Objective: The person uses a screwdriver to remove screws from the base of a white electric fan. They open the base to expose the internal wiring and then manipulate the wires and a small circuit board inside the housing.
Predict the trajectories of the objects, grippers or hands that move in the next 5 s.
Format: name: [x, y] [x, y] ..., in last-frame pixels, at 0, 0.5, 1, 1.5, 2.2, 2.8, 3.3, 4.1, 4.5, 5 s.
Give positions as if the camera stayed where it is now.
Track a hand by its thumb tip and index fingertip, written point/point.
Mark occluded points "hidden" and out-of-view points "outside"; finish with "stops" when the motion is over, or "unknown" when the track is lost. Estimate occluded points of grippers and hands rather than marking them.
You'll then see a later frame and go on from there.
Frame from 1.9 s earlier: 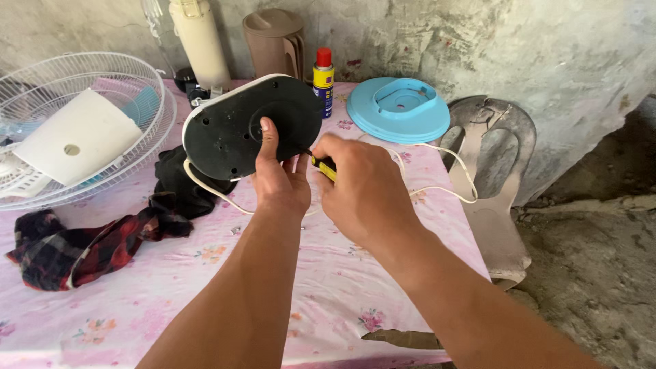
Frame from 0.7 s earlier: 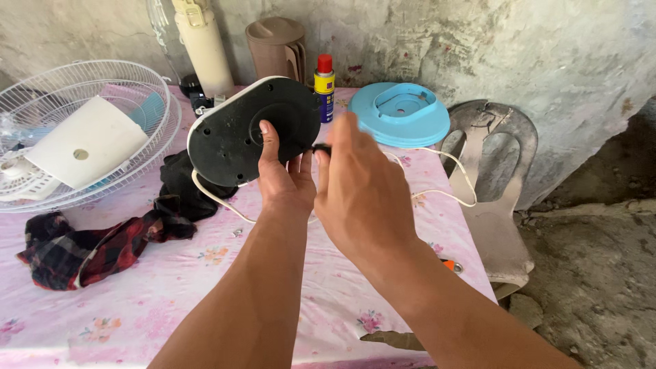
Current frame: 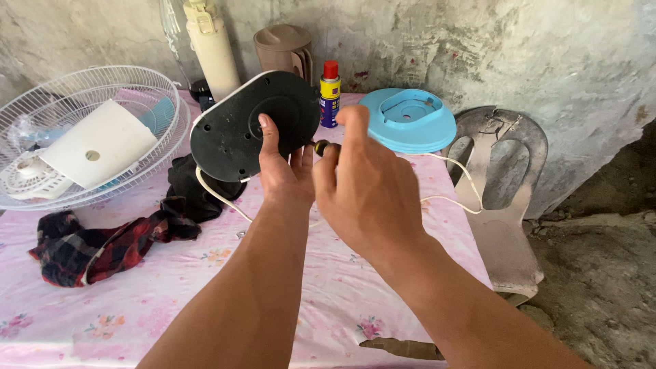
white fan base with black bottom plate: [254, 126] [255, 123] [256, 123] [253, 123] [255, 122] [253, 121] [254, 122] [245, 122] [233, 124] [256, 136]
yellow and black screwdriver: [324, 149] [333, 145] [337, 145] [321, 139] [326, 138] [340, 138] [333, 139] [371, 153] [329, 222] [335, 157]
left hand: [259, 120]/[284, 122] [261, 117]/[282, 121] [261, 117]/[284, 120] [259, 117]/[279, 117] [262, 117]/[283, 115] [257, 114]/[280, 114] [258, 116]/[280, 115] [251, 116]/[266, 129] [235, 120]/[254, 126] [262, 133]/[274, 135]
right hand: [327, 148]/[343, 121] [331, 145]/[342, 109] [329, 155]/[335, 111] [332, 143]/[349, 127] [337, 135]/[355, 136] [318, 139]/[342, 104] [331, 146]/[345, 136] [365, 155]/[379, 158] [336, 224]/[346, 227] [339, 164]/[332, 185]

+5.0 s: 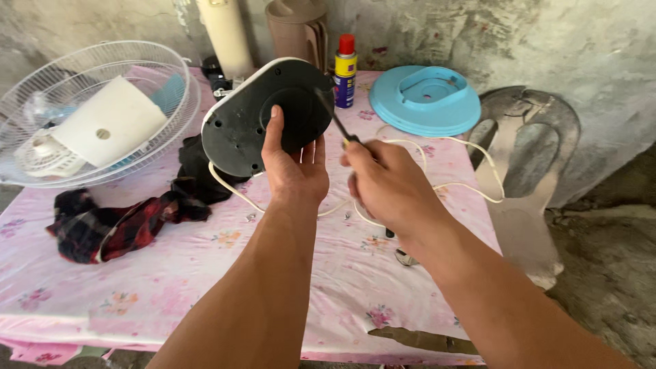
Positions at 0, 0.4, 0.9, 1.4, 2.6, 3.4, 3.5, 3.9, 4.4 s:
white fan base with black bottom plate: [268, 117] [279, 136] [284, 126] [294, 132] [298, 141] [306, 132] [307, 133] [308, 135] [311, 141]
yellow and black screwdriver: [350, 140] [323, 132] [317, 115] [308, 120] [298, 109] [317, 112] [319, 114] [324, 111] [315, 126]
left hand: [274, 113]/[286, 116] [262, 123]/[287, 120] [268, 120]/[311, 160] [313, 141]/[274, 105] [314, 141]/[276, 109] [325, 128]/[278, 104] [324, 129]/[279, 105] [325, 129]/[280, 102] [321, 131]/[283, 108]
right hand: [354, 148]/[345, 169] [328, 133]/[327, 163] [324, 117]/[320, 144] [319, 125]/[316, 147] [313, 107]/[339, 132] [331, 106]/[338, 138] [325, 104]/[343, 124] [319, 114]/[330, 114] [313, 136]/[329, 137]

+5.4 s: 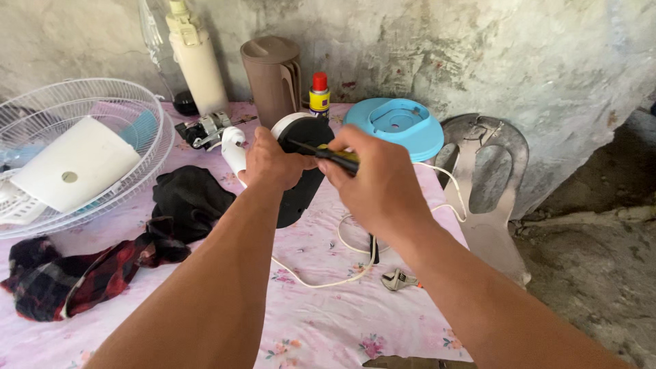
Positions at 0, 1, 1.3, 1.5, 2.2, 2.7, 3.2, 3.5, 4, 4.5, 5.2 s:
yellow and black screwdriver: [331, 156] [333, 159] [329, 154] [337, 148] [329, 146] [333, 141] [333, 141] [331, 146] [329, 139] [338, 150] [337, 162]
left hand: [317, 165]/[270, 144] [321, 167]/[275, 144] [317, 159]/[275, 139] [322, 157]/[276, 138] [319, 154]/[272, 132] [323, 156]/[276, 137] [323, 154]/[275, 136] [322, 153]/[276, 134] [322, 154]/[275, 134] [320, 156]/[274, 136] [316, 151]/[272, 133]
right hand: [322, 163]/[337, 157] [322, 165]/[330, 148] [324, 158]/[342, 149] [324, 156]/[342, 135] [338, 159]/[343, 150] [342, 123]/[357, 137] [339, 128]/[356, 114] [347, 139]/[356, 134] [335, 130]/[351, 114] [334, 153]/[349, 134] [333, 163]/[355, 155]

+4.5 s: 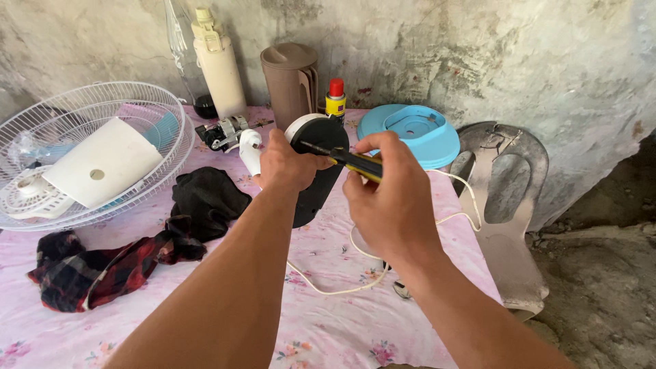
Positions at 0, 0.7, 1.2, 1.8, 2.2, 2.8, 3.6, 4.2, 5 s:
right hand: [345, 164]/[360, 146] [344, 173]/[366, 166] [348, 154]/[362, 141] [350, 166]/[355, 149] [369, 162]/[352, 194] [344, 151]/[355, 146] [349, 161]/[354, 146] [345, 156]/[356, 136] [346, 153]/[366, 129]

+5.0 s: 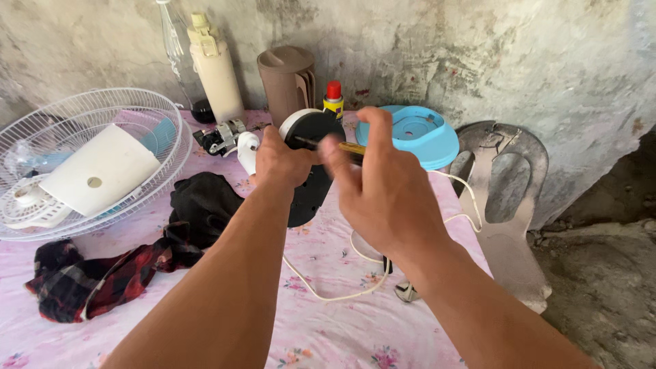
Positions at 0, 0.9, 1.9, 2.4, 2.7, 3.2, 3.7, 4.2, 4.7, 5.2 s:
white fan base with black bottom plate: [311, 167] [309, 168] [309, 170] [307, 171] [305, 169] [305, 166] [303, 166] [302, 164] [298, 164] [296, 163]
yellow and black screwdriver: [346, 149] [347, 162] [320, 155] [330, 160] [322, 159] [322, 159] [331, 141] [318, 157] [322, 156] [320, 150]
left hand: [328, 157]/[283, 142] [327, 162]/[283, 144] [323, 163]/[283, 139] [323, 163]/[280, 139] [319, 164]/[278, 140] [320, 160]/[277, 141] [321, 160]/[277, 139] [318, 155]/[273, 139] [312, 156]/[272, 135] [311, 157]/[271, 136]
right hand: [339, 151]/[358, 126] [344, 173]/[357, 159] [339, 174]/[336, 159] [329, 164]/[329, 155] [330, 154]/[341, 168] [328, 175]/[333, 154] [327, 147]/[339, 126] [321, 168]/[326, 171] [319, 161]/[322, 153] [329, 159]/[323, 148]

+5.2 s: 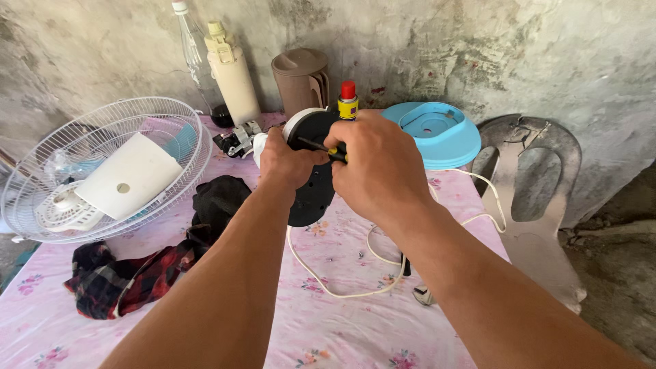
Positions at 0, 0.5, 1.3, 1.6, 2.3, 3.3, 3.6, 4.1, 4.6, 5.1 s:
white fan base with black bottom plate: [312, 166] [315, 168] [327, 175] [323, 168] [313, 169] stops
yellow and black screwdriver: [333, 153] [389, 163] [378, 202] [378, 202] hidden hidden hidden hidden hidden hidden
small black screwdriver: [406, 264] [406, 264] [411, 262] [398, 247] [319, 155] [309, 149] [309, 149] [317, 150] [317, 153] [308, 152]
left hand: [326, 159]/[287, 140] [331, 158]/[290, 141] [345, 170]/[306, 159] [340, 163]/[299, 150] [318, 164]/[298, 149] [313, 164]/[296, 146] [315, 159]/[295, 145] [318, 154]/[299, 143] [320, 162]/[299, 148] [322, 164]/[294, 148]
right hand: [343, 162]/[336, 151] [392, 172]/[396, 183] [409, 240]/[418, 236] [388, 222]/[399, 220] [323, 151]/[330, 166] [315, 141]/[330, 129] [314, 151]/[334, 134] [318, 151]/[338, 145] [326, 155]/[336, 151] [314, 151]/[326, 142]

